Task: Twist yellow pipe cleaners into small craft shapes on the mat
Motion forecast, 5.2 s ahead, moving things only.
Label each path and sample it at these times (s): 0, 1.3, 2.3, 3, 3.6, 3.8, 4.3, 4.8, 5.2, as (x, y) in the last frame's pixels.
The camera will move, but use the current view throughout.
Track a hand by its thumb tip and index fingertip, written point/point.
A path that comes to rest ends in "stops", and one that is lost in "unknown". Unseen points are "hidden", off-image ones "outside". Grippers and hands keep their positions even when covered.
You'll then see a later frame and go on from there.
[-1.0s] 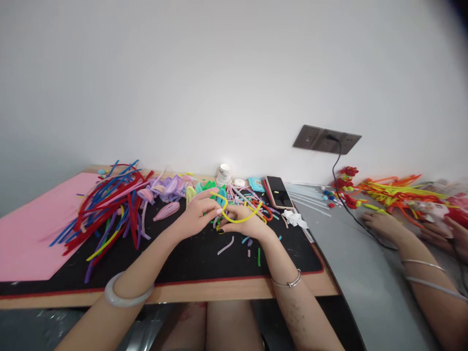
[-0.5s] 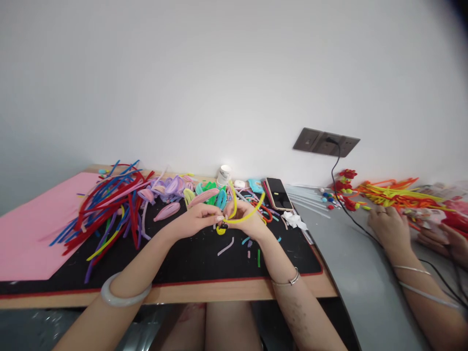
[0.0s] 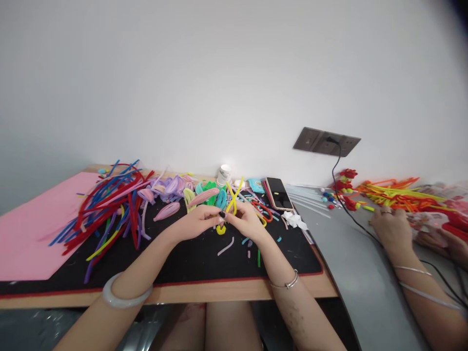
left hand: (226, 218)/(221, 228) (220, 209)/(215, 220) (221, 213)/(224, 217) (221, 211)/(222, 218) (224, 214)/(218, 223) (225, 216)/(218, 226) (226, 215)/(221, 225) stops
right hand: (224, 215)/(229, 219) (224, 214)/(220, 205) (232, 207)/(238, 215) (232, 206)/(233, 210) (223, 224)/(229, 211) (223, 224)/(232, 217) (227, 209)/(233, 220) (227, 207)/(232, 214) (226, 207)/(230, 209)

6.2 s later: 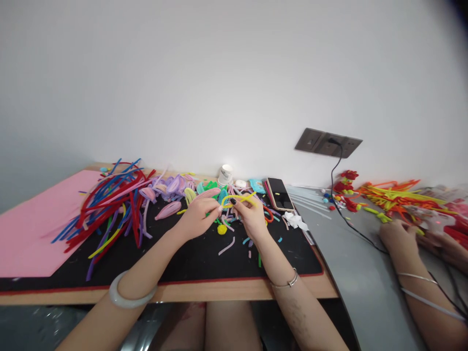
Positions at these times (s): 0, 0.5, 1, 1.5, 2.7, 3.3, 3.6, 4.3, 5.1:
yellow pipe cleaner twist: (227, 199) (228, 210) (228, 208) (229, 209) (229, 210) (230, 207) (229, 201) (228, 211) (228, 208)
right hand: (233, 201)/(236, 202) (225, 213)/(220, 205) (227, 209)/(231, 216) (228, 207)/(229, 207) (225, 214)/(226, 220) (229, 207)/(233, 215) (230, 204)/(231, 214) (224, 213)/(216, 206) (227, 208)/(233, 217)

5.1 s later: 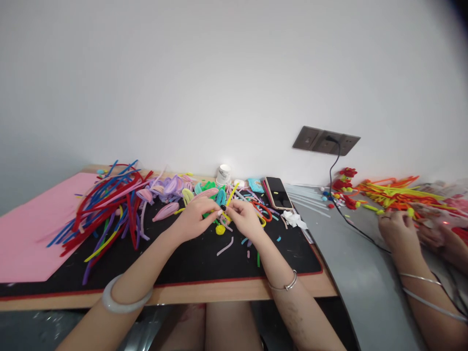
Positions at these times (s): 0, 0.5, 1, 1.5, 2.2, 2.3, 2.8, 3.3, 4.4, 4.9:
yellow pipe cleaner twist: (226, 209) (221, 217) (225, 217) (227, 211) (227, 209) (227, 209) (226, 207) (223, 207) (223, 210) (223, 219)
left hand: (220, 212)/(219, 219) (219, 215)/(215, 223) (221, 223)/(216, 232) (220, 213)/(223, 218) (221, 211)/(222, 217) (221, 210)/(221, 217) (220, 207)/(218, 216) (218, 208)/(215, 218) (219, 210)/(220, 217) (221, 216)/(218, 224)
right hand: (225, 208)/(231, 217) (221, 222)/(223, 219) (219, 221)/(224, 226) (229, 207)/(233, 219) (228, 206)/(231, 217) (228, 205)/(231, 217) (228, 204)/(228, 216) (226, 209)/(221, 202) (228, 211)/(222, 210) (223, 223)/(224, 217)

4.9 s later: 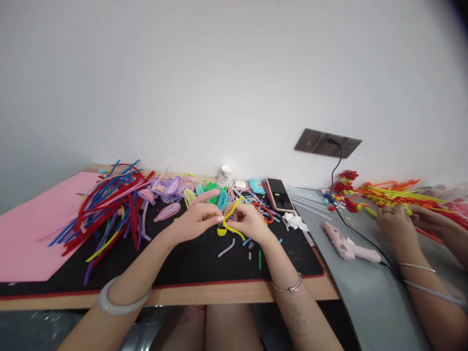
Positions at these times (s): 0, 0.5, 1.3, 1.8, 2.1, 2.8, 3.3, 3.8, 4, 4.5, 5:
yellow pipe cleaner twist: (224, 220) (229, 216) (225, 206) (226, 212) (228, 211) (227, 210) (223, 210) (224, 221) (224, 215) (226, 214) (228, 210)
left hand: (222, 217)/(220, 226) (224, 218)/(219, 228) (220, 210)/(216, 219) (220, 213)/(216, 224) (222, 213)/(219, 223) (221, 212)/(220, 220) (217, 209)/(219, 215) (222, 216)/(217, 226) (222, 218)/(214, 229) (224, 220)/(218, 229) (225, 217)/(221, 227)
right hand: (224, 224)/(225, 218) (229, 214)/(234, 225) (230, 210)/(227, 216) (225, 213)/(225, 218) (228, 209)/(236, 218) (229, 210)/(228, 212) (231, 210)/(226, 216) (222, 223)/(225, 219) (221, 221)/(224, 223) (227, 215)/(227, 221) (230, 210)/(231, 213)

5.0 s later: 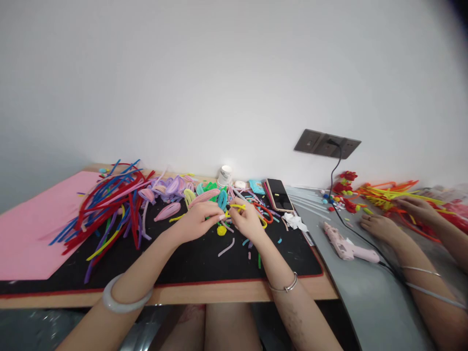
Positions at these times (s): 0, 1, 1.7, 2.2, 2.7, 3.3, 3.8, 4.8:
yellow pipe cleaner twist: (228, 210) (228, 210) (226, 208) (223, 219) (226, 215) (228, 212) (227, 207) (227, 205)
left hand: (224, 216)/(221, 227) (221, 213)/(217, 224) (220, 212)/(222, 218) (221, 215)/(219, 225) (222, 219)/(215, 228) (224, 215)/(223, 223) (219, 209)/(219, 217) (223, 214)/(218, 225)
right hand: (230, 210)/(231, 213) (227, 212)/(223, 212) (229, 212)/(225, 214) (224, 222)/(223, 216) (227, 217)/(226, 221) (230, 211)/(233, 216) (229, 208)/(230, 213) (228, 212)/(228, 215)

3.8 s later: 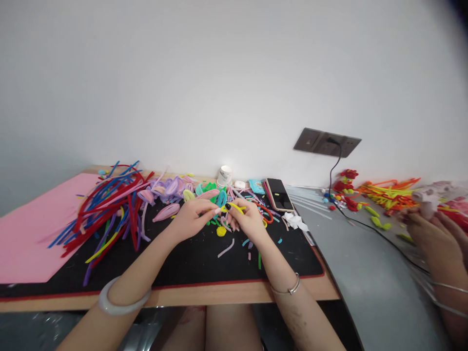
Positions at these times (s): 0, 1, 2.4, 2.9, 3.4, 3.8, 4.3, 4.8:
yellow pipe cleaner twist: (227, 208) (226, 205) (223, 219) (227, 214) (228, 210) (226, 203) (227, 208) (227, 207)
right hand: (229, 208)/(229, 214) (227, 212)/(228, 215) (222, 221)/(225, 219) (230, 211)/(235, 219) (229, 208)/(231, 218) (228, 209)/(220, 207) (227, 212)/(216, 202) (227, 211)/(228, 216)

